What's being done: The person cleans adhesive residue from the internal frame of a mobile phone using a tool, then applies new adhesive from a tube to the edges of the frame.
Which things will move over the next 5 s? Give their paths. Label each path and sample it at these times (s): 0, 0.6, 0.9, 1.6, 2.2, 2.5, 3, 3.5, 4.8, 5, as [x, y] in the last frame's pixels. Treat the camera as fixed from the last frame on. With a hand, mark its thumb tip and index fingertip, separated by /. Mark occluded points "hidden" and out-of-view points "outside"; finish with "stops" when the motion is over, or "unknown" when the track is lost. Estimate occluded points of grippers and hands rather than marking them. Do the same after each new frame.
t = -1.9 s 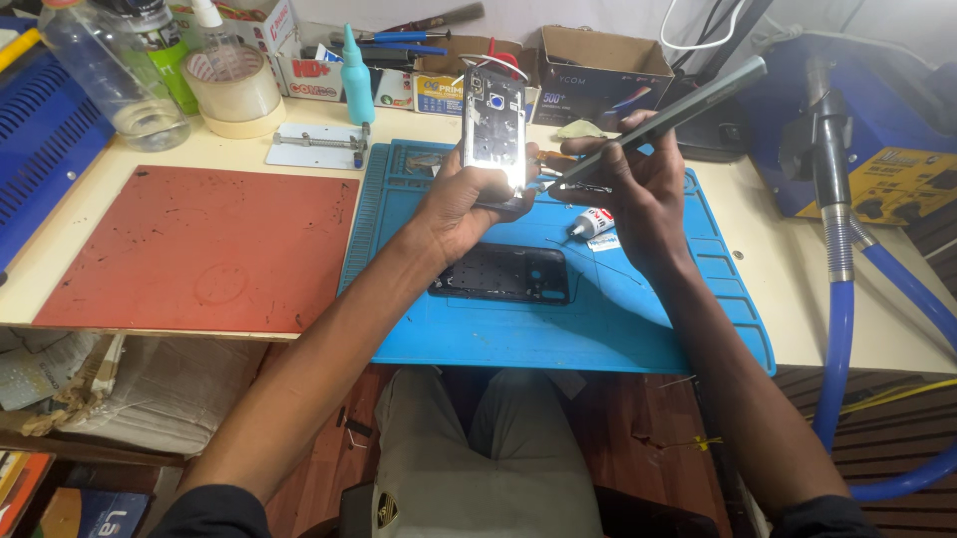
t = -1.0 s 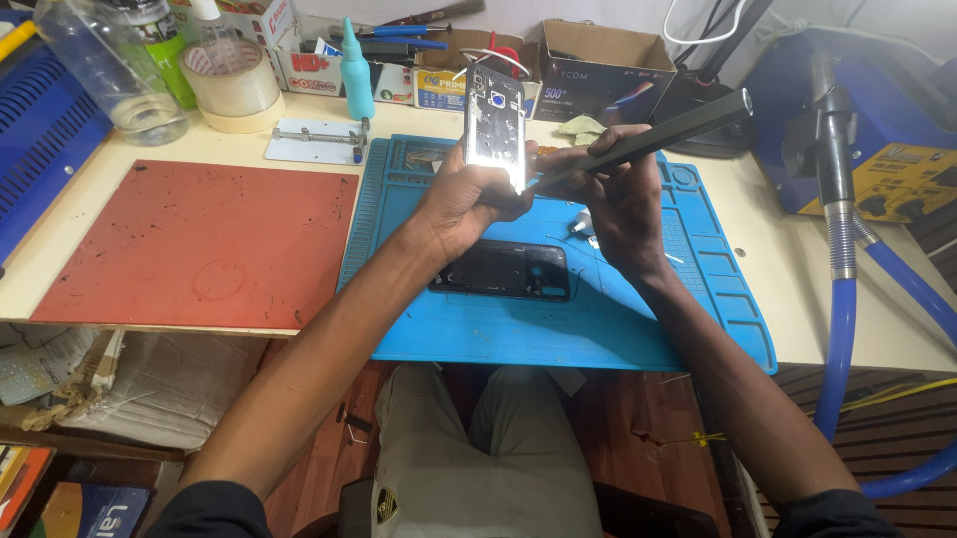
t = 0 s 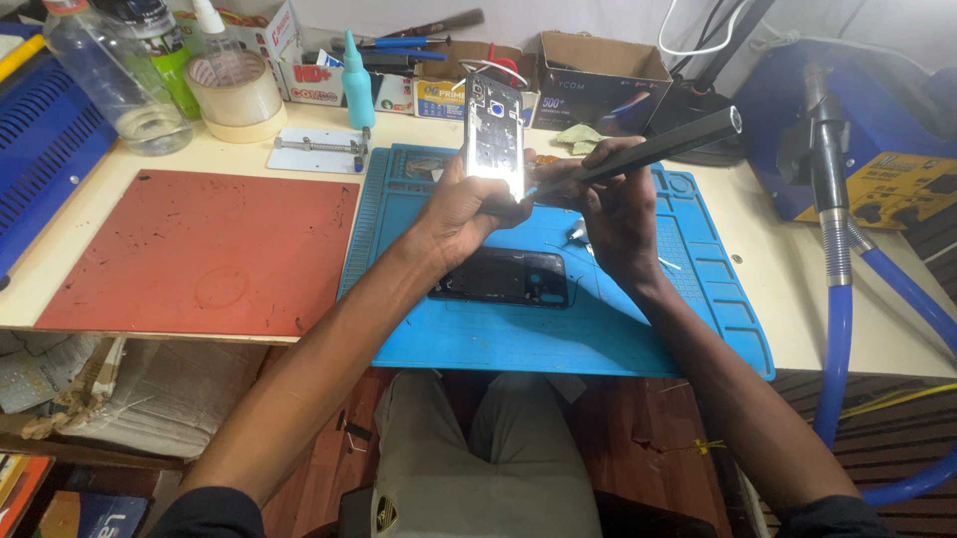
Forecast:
opened smartphone with exposed internal frame: [493, 143] [493, 143] [496, 143] [498, 152] [500, 152] [501, 151] [489, 133] [486, 145] [488, 152] [478, 155]
grey pen-style electric screwdriver: [637, 155] [636, 158] [637, 161] [629, 157] [647, 147] [648, 143] [608, 133] [549, 213] [521, 237] [527, 226]
left hand: [515, 192]/[522, 149] [512, 194]/[523, 152] [514, 193]/[523, 150] [519, 200]/[526, 158] [517, 199]/[526, 160] [510, 200]/[523, 154] [512, 198]/[504, 132] [505, 206]/[503, 152] stops
right hand: [571, 183]/[592, 160] [572, 186]/[592, 162] [570, 186]/[590, 167] [565, 190]/[588, 159] [589, 172]/[608, 146] [599, 164]/[611, 145] [589, 169]/[584, 154] [555, 264]/[544, 247] [544, 269]/[551, 256] [549, 247]/[552, 230]

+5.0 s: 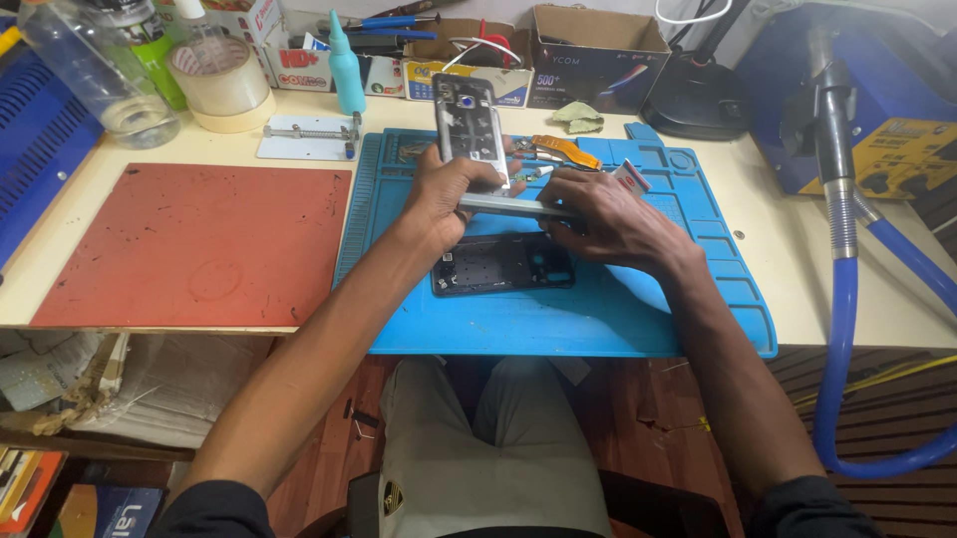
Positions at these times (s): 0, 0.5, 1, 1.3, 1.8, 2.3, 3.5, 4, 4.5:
opened smartphone with exposed internal frame: [471, 136] [497, 148] [496, 140] [493, 132] [489, 131] [496, 134] [507, 147] [503, 149] [497, 150]
grey pen-style electric screwdriver: [523, 208] [554, 149] [551, 153] [551, 149] [549, 162] [547, 168] [569, 165] [573, 163] [565, 164]
left hand: [499, 180]/[498, 138] [526, 193]/[531, 147] [520, 192]/[524, 147] [520, 186]/[521, 145] [524, 193]/[525, 134] [527, 198]/[533, 141] [536, 211]/[535, 171] [532, 204]/[533, 163] [528, 201]/[527, 164]
right hand: [546, 229]/[549, 211] [552, 180]/[552, 166] [546, 188]/[548, 184] [545, 188]/[541, 175] [545, 193]/[555, 180] [553, 195]/[550, 187] [557, 214]/[556, 204] [553, 211]/[548, 198] [547, 211]/[543, 201]

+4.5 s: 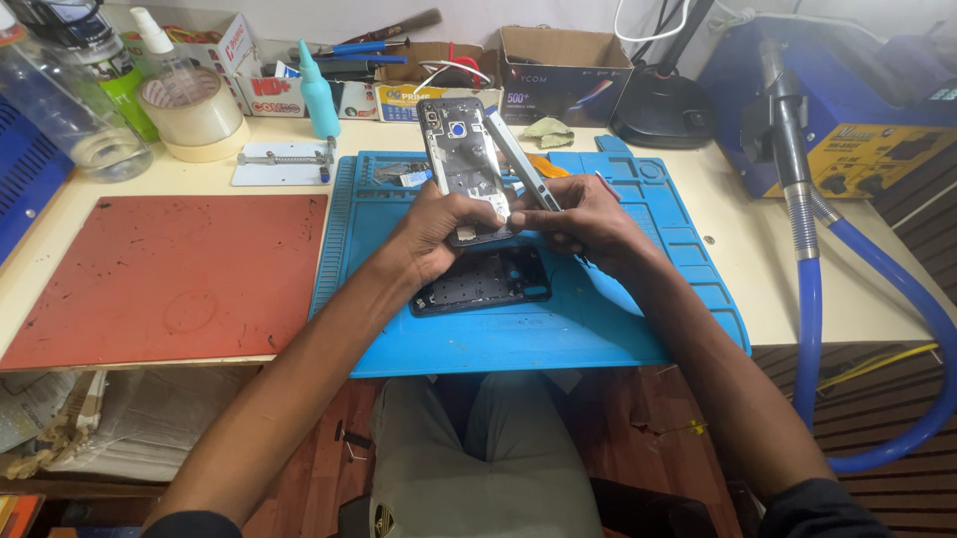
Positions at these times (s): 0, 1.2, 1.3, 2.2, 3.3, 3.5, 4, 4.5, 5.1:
opened smartphone with exposed internal frame: [465, 169] [460, 169] [454, 167] [451, 163] stops
grey pen-style electric screwdriver: [531, 179] [529, 175] [540, 160] [600, 133] [593, 143] [594, 144] [599, 140] [597, 145] [594, 149]
left hand: [497, 217]/[495, 180] [494, 211]/[498, 180] [486, 211]/[492, 167] [488, 210]/[489, 162] [484, 213]/[489, 164] [481, 210]/[483, 162] [485, 209]/[486, 164] [484, 210]/[485, 164] [482, 204]/[482, 157]
right hand: [516, 225]/[513, 216] [527, 220]/[515, 207] [535, 196]/[522, 188] [552, 167]/[564, 144] [531, 188]/[551, 157] [531, 189]/[549, 160] [539, 182]/[556, 154] [531, 189]/[553, 158] [529, 190]/[549, 165]

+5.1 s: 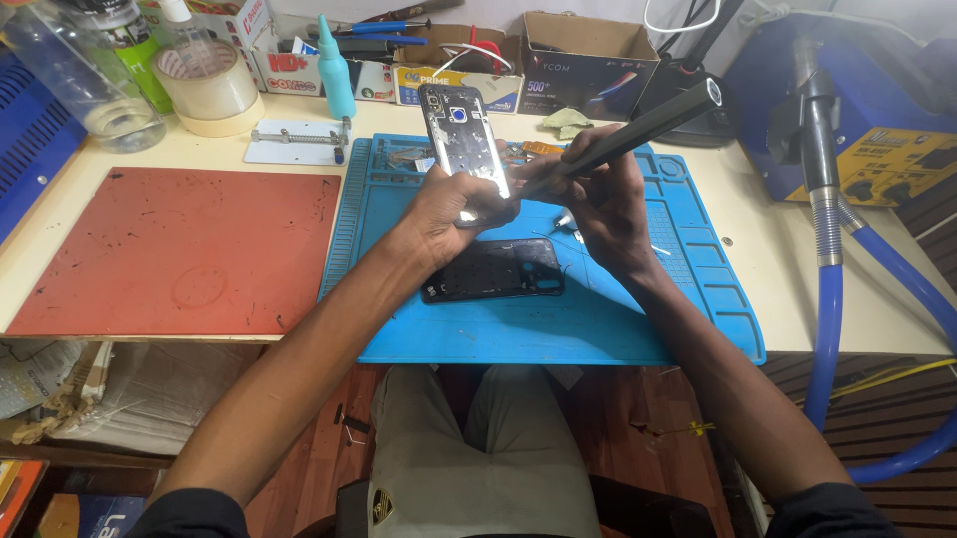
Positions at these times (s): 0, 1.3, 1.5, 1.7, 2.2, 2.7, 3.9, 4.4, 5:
grey pen-style electric screwdriver: [622, 142] [621, 144] [621, 143] [620, 142] [617, 142] [616, 145] [610, 146] [612, 146] [560, 166]
left hand: [500, 194]/[501, 146] [502, 198]/[503, 150] [503, 196]/[507, 154] [503, 198]/[515, 155] [504, 204]/[511, 160] [502, 205]/[509, 159] [503, 205]/[512, 155] [508, 205]/[515, 154] [482, 168]/[484, 144]
right hand: [551, 181]/[574, 156] [552, 182]/[571, 157] [550, 182]/[571, 157] [548, 184]/[569, 157] [546, 184]/[565, 160] [547, 184]/[564, 164] [548, 192]/[560, 164] [549, 192]/[562, 164] [560, 212]/[545, 200]

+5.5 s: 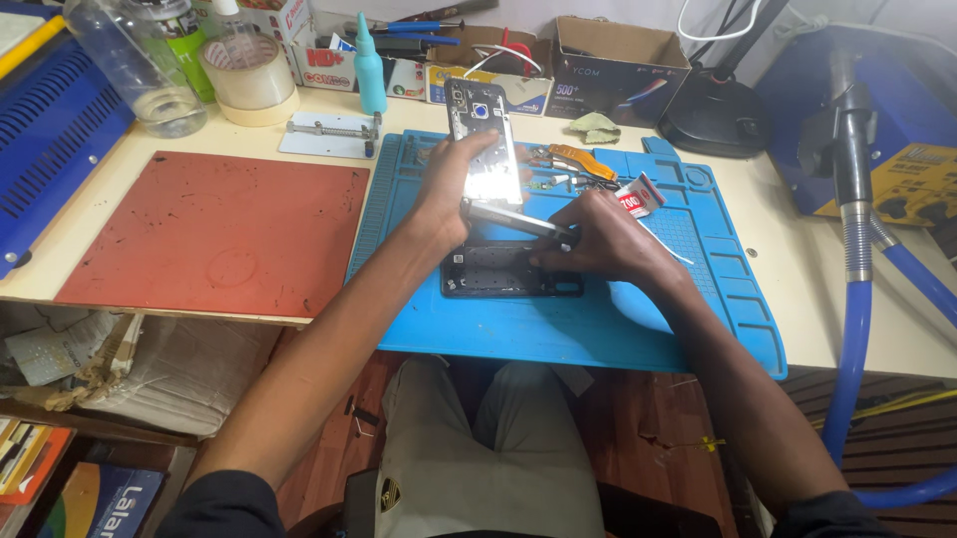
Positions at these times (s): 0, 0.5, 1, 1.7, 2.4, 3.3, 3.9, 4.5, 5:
opened smartphone with exposed internal frame: [484, 146] [510, 150] [526, 142] [528, 144] [535, 158] [526, 137] [535, 141] stops
grey pen-style electric screwdriver: [528, 223] [585, 154] [550, 186] [534, 200] [550, 187] [637, 112] [661, 143] [658, 149] [658, 152]
left hand: [494, 135]/[509, 137] [510, 161]/[535, 135] [500, 136]/[549, 137] [506, 125]/[557, 139] [517, 129]/[562, 148] [530, 200]/[550, 124] [536, 208]/[551, 127] [544, 208]/[553, 124] [544, 205]/[550, 124]
right hand: [544, 261]/[544, 246] [576, 188]/[576, 187] [538, 215]/[547, 200] [541, 219]/[550, 201] [543, 224]/[546, 210] [612, 148]/[609, 112] [605, 164]/[629, 141] [596, 171]/[624, 146] [595, 173]/[624, 149]

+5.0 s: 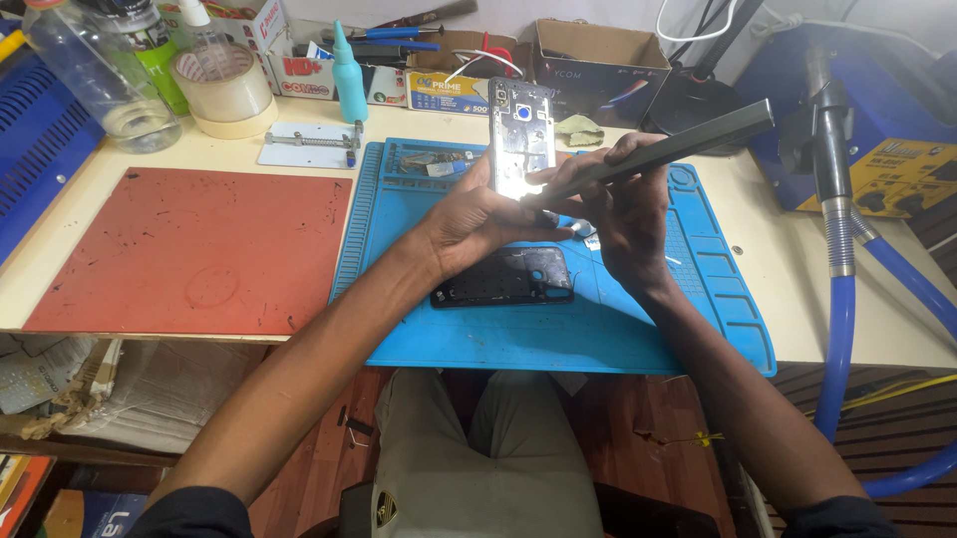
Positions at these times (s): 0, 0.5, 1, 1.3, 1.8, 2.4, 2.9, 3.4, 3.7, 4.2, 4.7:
grey pen-style electric screwdriver: [649, 157] [648, 159] [643, 168] [638, 166] [632, 159] [633, 160] [635, 164] [636, 161] [633, 160] [633, 161] [622, 147]
left hand: [532, 214]/[536, 129] [536, 209]/[534, 132] [532, 220]/[536, 131] [534, 217]/[532, 133] [537, 215]/[535, 143] [533, 224]/[529, 136] [533, 221]/[534, 137] [527, 222]/[533, 139] [524, 222]/[532, 136] [522, 225]/[534, 134] [522, 189]/[533, 147]
right hand: [584, 180]/[614, 155] [583, 187]/[611, 159] [574, 191]/[601, 172] [573, 192]/[598, 169] [570, 194]/[592, 168] [572, 193]/[590, 167] [573, 192]/[590, 170] [570, 189]/[589, 166] [568, 189]/[586, 164] [564, 193]/[588, 168] [617, 213]/[610, 203]

